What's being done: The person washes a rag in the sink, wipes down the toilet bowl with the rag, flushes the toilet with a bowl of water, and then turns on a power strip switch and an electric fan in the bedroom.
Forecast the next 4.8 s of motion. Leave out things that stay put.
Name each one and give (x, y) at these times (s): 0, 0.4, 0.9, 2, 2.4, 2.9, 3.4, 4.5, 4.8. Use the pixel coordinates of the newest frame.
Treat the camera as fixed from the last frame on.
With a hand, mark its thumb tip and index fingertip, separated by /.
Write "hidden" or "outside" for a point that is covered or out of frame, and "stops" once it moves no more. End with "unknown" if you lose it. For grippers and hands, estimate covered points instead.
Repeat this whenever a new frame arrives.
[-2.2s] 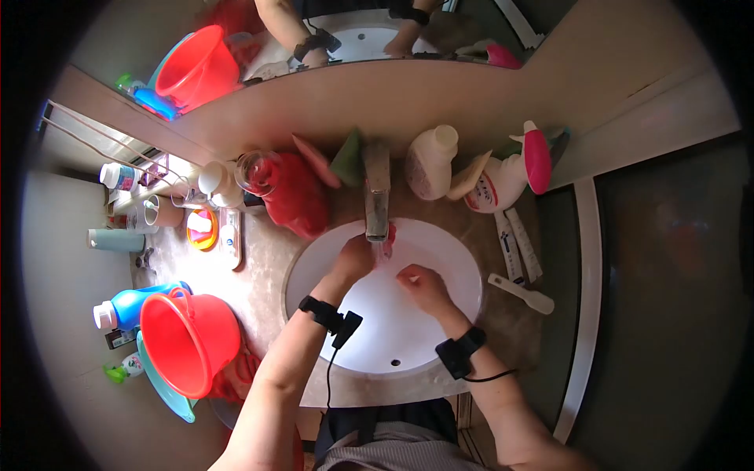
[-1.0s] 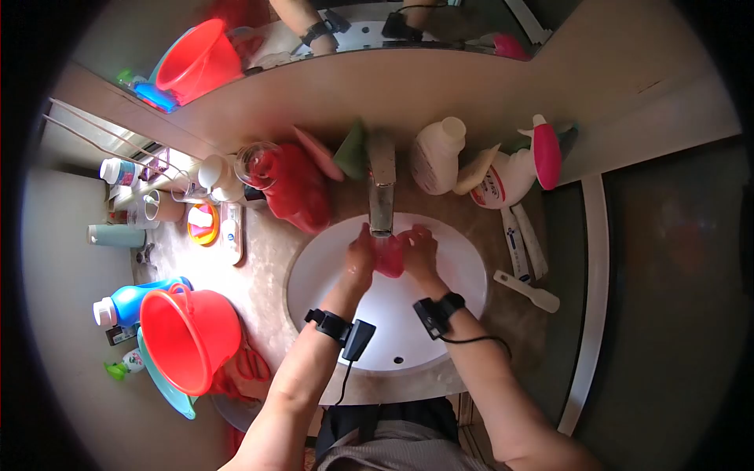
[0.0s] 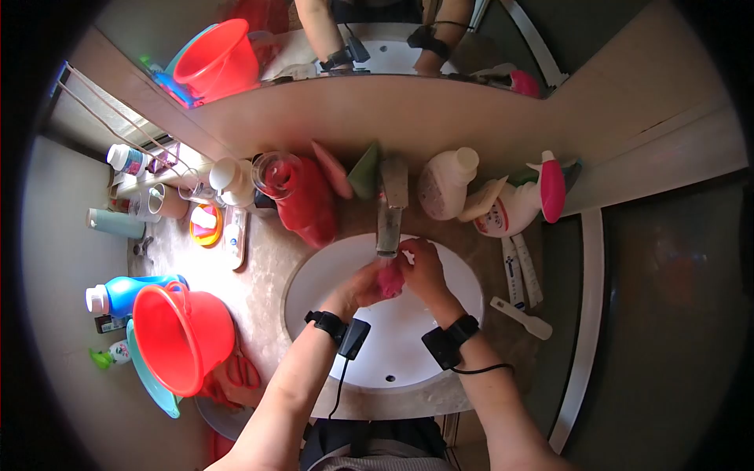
pink rag: (390, 279) (383, 276) (388, 349) (360, 400) outside outside outside outside hidden
left hand: (389, 257)/(401, 260) (389, 250)/(395, 245) (401, 352)/(396, 358) (364, 414)/(348, 393) outside outside outside outside unknown
right hand: (400, 255)/(403, 243) (393, 241)/(392, 204) (381, 344)/(369, 337) (366, 387)/(360, 383) outside outside outside unknown

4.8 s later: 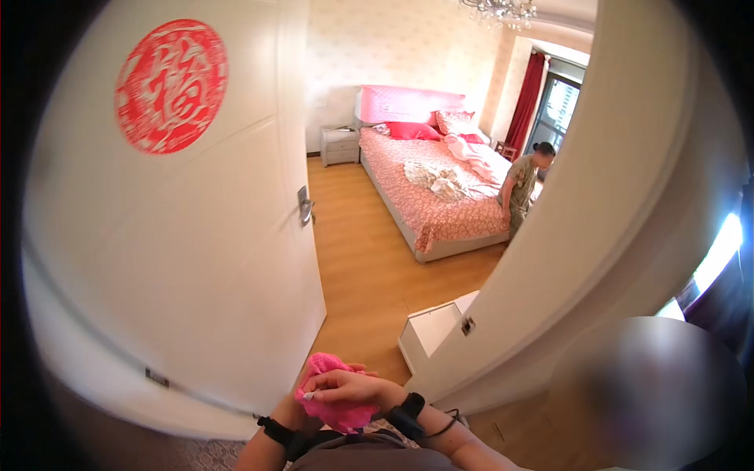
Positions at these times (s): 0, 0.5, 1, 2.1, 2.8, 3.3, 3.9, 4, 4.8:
pink rag: (337, 400) (369, 212) (424, 183) (477, 195) (490, 192) (507, 198) (518, 201) stops
left hand: (331, 359)/(367, 372) (363, 189)/(387, 201) (425, 170)/(434, 178) (480, 193)/(477, 196) (495, 192)/(489, 194) (508, 198)/(507, 200) (519, 200)/(517, 203) (517, 201)/(515, 203) (522, 202)/(521, 204)
right hand: (312, 397)/(304, 400) (390, 223)/(381, 229) (426, 183)/(422, 184) (516, 219)/(515, 224) (570, 225)/(578, 227) (587, 246)/(592, 247) (592, 253)/(597, 254) (592, 254)/(598, 255) (582, 245)/(588, 247)

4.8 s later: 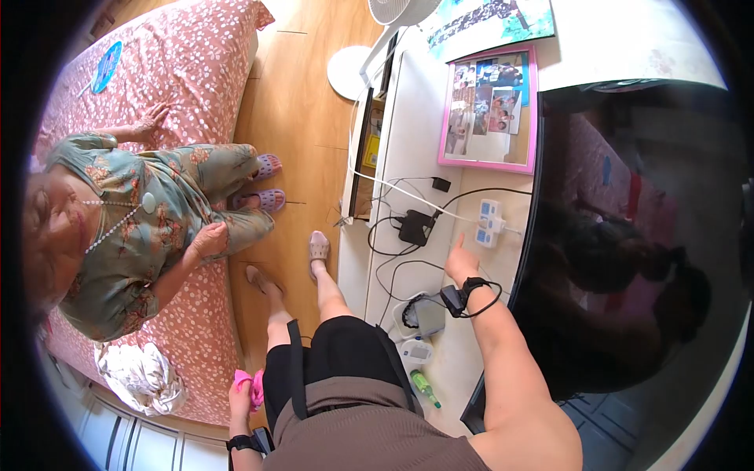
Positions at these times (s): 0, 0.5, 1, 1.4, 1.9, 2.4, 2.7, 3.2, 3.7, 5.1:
pink rag: (252, 386) (255, 386) (249, 379) (245, 374) (249, 369) (252, 371) (253, 369) (253, 367) (247, 360) (249, 358)
left hand: (249, 380)/(250, 379) (249, 379)/(252, 379) (243, 374)/(246, 374) (240, 368)/(243, 368) (243, 364)/(246, 364) (245, 368)/(248, 367) (246, 366)/(249, 365) (246, 364)/(248, 362) (242, 358)/(245, 357) (242, 355)/(245, 355)
right hand: (454, 260)/(467, 233) (489, 230)/(494, 232) (521, 231)/(510, 233) (498, 225)/(492, 230) (492, 245)/(522, 234) (494, 243)/(525, 233) (491, 243)/(521, 235) (493, 241)/(525, 233) (474, 254)/(491, 228) (493, 250)/(521, 230)

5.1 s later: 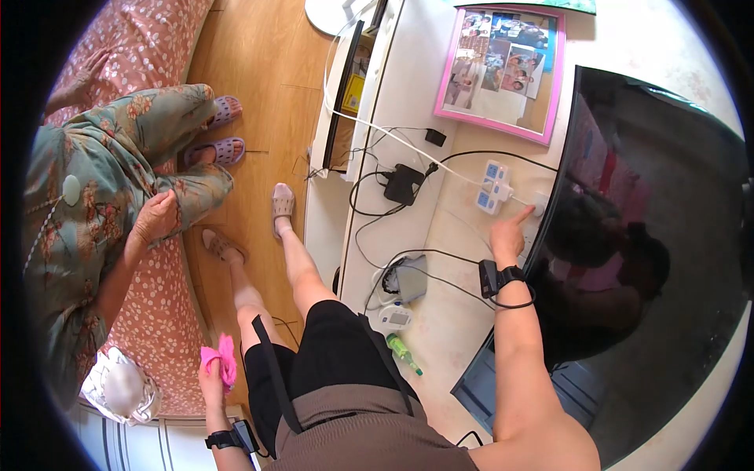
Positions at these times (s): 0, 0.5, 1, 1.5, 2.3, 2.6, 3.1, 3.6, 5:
pink rag: (223, 359) (223, 366) (208, 371) (221, 381) (223, 415) (220, 404) (173, 391) (156, 359) (141, 308)
white electric fan: (335, 13) (335, 13) (335, 13) (335, 13) (335, 13) (335, 13) (335, 13) (335, 13) outside
left hand: (215, 358)/(217, 355) (215, 360)/(217, 357) (199, 368)/(201, 364) (212, 376)/(214, 374) (218, 413)/(218, 407) (221, 400)/(219, 392) (171, 386)/(171, 382) (160, 358)/(164, 358) (134, 294)/(142, 290)
right hand: (504, 224)/(539, 207) (502, 218)/(534, 205) (503, 225)/(539, 214) (485, 221)/(514, 202) (361, 327)/(368, 314) (351, 314)/(362, 299) (320, 332)/(335, 315) (401, 90)/(412, 65) unknown

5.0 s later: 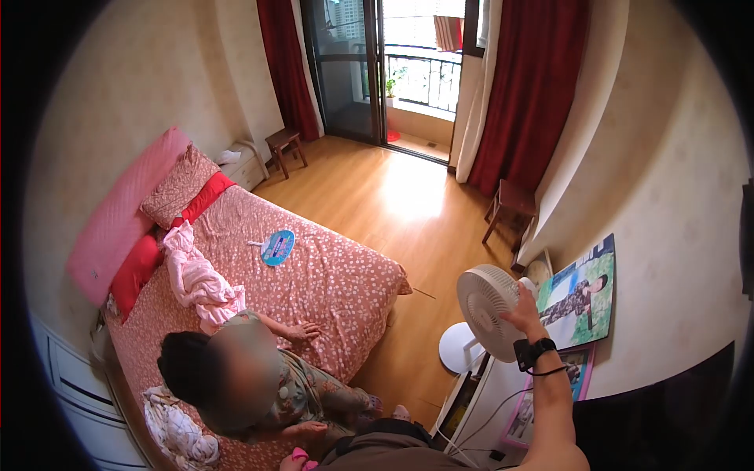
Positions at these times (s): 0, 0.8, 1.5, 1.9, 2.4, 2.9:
pink rag: (303, 458) (339, 427) (353, 356) (350, 299) (353, 289) (362, 277)
white electric fan: (496, 311) (495, 314) (492, 308) (490, 298) (487, 292) (492, 288)
left hand: (306, 454)/(307, 455) (342, 422)/(340, 425) (356, 360)/(354, 362) (354, 299)/(350, 304) (355, 289)/(353, 292) (365, 278)/(361, 282)
right hand: (502, 315)/(521, 282) (500, 321)/(522, 288) (495, 303)/(524, 274) (491, 279)/(517, 259) (490, 277)/(510, 256) (500, 278)/(514, 254)

